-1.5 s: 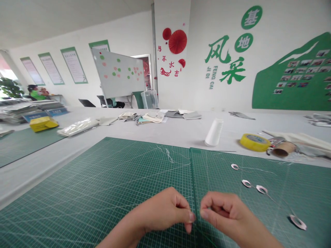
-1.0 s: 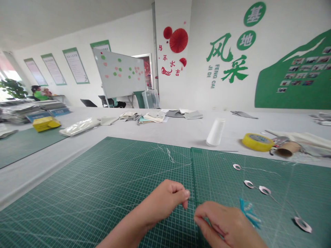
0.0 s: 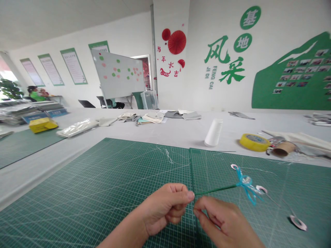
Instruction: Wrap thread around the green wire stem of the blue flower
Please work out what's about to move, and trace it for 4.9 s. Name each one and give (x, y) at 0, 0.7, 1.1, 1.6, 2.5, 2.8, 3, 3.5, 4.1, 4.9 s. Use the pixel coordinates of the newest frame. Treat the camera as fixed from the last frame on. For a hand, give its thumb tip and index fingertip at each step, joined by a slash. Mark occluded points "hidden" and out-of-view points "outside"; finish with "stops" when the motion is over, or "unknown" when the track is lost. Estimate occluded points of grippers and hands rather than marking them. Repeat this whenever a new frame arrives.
blue flower with green wire stem: (230, 187) (229, 180) (228, 182) (211, 165) (222, 180) (223, 182) (223, 181) (225, 184) (220, 183) (230, 188)
left hand: (195, 196)/(180, 201) (193, 188)/(189, 203) (192, 185)/(188, 193) (184, 177)/(182, 188) (192, 188)/(189, 202) (192, 189)/(188, 200) (192, 187)/(188, 200) (192, 188)/(189, 201) (193, 188)/(191, 200) (198, 191)/(189, 199)
right hand: (199, 209)/(203, 226) (198, 211)/(200, 227) (196, 210)/(198, 224) (208, 185)/(202, 178) (214, 184)/(209, 184) (214, 187)/(209, 185) (213, 185)/(207, 184) (211, 188)/(209, 191) (195, 193)/(192, 190) (197, 197)/(192, 197)

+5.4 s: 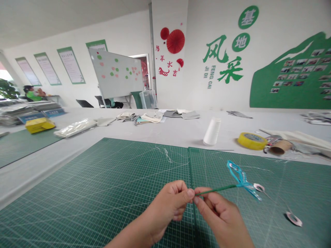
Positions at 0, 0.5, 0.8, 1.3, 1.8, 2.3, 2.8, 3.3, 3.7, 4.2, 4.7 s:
blue flower with green wire stem: (229, 187) (228, 183) (229, 180) (223, 173) (225, 175) (227, 175) (221, 171) (215, 167) (208, 165) (187, 180) (184, 185)
left hand: (196, 189)/(186, 199) (194, 187)/(187, 201) (196, 196)/(191, 199) (190, 189)/(191, 198) (191, 189)/(191, 198) (193, 191)/(193, 202) (195, 192)/(194, 204) (195, 196)/(194, 205) (197, 193)/(196, 198) (191, 186)/(191, 193) (187, 181)/(188, 185)
right hand: (196, 196)/(190, 197) (194, 198)/(187, 197) (198, 193)/(192, 193) (199, 189)/(195, 194) (197, 190)/(193, 195) (198, 192)/(193, 193) (198, 191)/(193, 197) (196, 192)/(192, 197) (193, 193)/(193, 204) (183, 212)/(186, 223) (182, 222)/(185, 232)

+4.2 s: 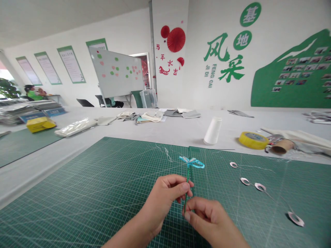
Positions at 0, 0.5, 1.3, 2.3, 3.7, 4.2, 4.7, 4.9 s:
blue flower with green wire stem: (188, 179) (185, 184) (185, 184) (202, 171) (251, 235) (202, 244) (222, 197) (216, 183)
left hand: (191, 186)/(192, 193) (188, 181)/(188, 184) (190, 182)/(189, 186) (198, 200)/(193, 187) (192, 208)/(194, 218) (184, 229)/(186, 240) (183, 192)/(184, 202) (183, 185)/(183, 196)
right hand: (184, 212)/(187, 223) (182, 222)/(185, 231) (184, 217)/(188, 229) (190, 196)/(190, 207) (196, 196)/(195, 203) (197, 218)/(204, 228) (195, 207)/(193, 215) (194, 202)/(193, 211)

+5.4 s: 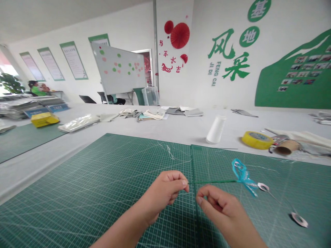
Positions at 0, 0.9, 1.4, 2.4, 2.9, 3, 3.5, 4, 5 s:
blue flower with green wire stem: (229, 181) (201, 238) (225, 193) (214, 239) (200, 226) (204, 220) (221, 193) (231, 187) (203, 238)
left hand: (188, 182)/(187, 191) (187, 224)/(188, 234) (186, 188)/(187, 197) (190, 217)/(192, 224) (185, 219)/(188, 229) (186, 214)/(188, 225) (184, 189)/(186, 198) (188, 185)/(186, 193) (185, 223)/(188, 235)
right hand: (198, 197)/(199, 209) (199, 210)/(201, 222) (200, 206)/(195, 212) (197, 198)/(197, 210) (200, 203)/(202, 214) (200, 203)/(200, 213) (199, 205)/(195, 212) (197, 199)/(195, 209) (199, 208)/(202, 220)

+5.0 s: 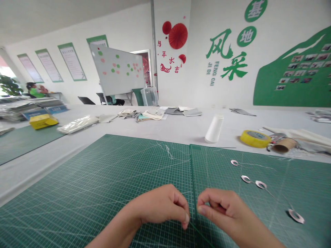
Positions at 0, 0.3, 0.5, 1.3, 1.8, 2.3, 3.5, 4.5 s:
blue flower with green wire stem: (201, 236) (193, 207) (229, 194) (242, 203) (203, 240) (239, 201) (198, 234) (230, 185)
left hand: (184, 221)/(187, 232) (185, 205)/(187, 213) (184, 190)/(186, 199) (189, 191)/(188, 199) (186, 224)/(189, 232) (184, 198)/(186, 206) (184, 221)/(185, 230) (187, 183)/(184, 190)
right hand: (197, 206)/(201, 218) (198, 204)/(198, 214) (197, 202)/(196, 211) (196, 195)/(197, 206) (198, 207)/(201, 218) (198, 210)/(195, 220) (194, 203)/(195, 214) (195, 199)/(193, 208)

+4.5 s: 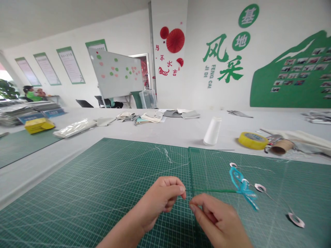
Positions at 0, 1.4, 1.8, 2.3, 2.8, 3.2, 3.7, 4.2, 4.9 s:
blue flower with green wire stem: (229, 191) (232, 204) (225, 191) (239, 213) (200, 241) (237, 206) (227, 194) (241, 207) outside
left hand: (185, 189)/(183, 197) (182, 197)/(183, 205) (184, 189)/(182, 197) (185, 199)/(184, 206) (183, 229)/(185, 241) (183, 207)/(184, 216) (183, 191)/(183, 199) (186, 197)/(183, 205) (184, 232)/(186, 242)
right hand: (193, 205)/(191, 215) (198, 210)/(193, 219) (193, 205)/(192, 217) (192, 200)/(194, 213) (192, 217)/(201, 226) (195, 216)/(194, 226) (194, 208)/(191, 216) (194, 202)/(198, 219) (194, 215)/(198, 227)

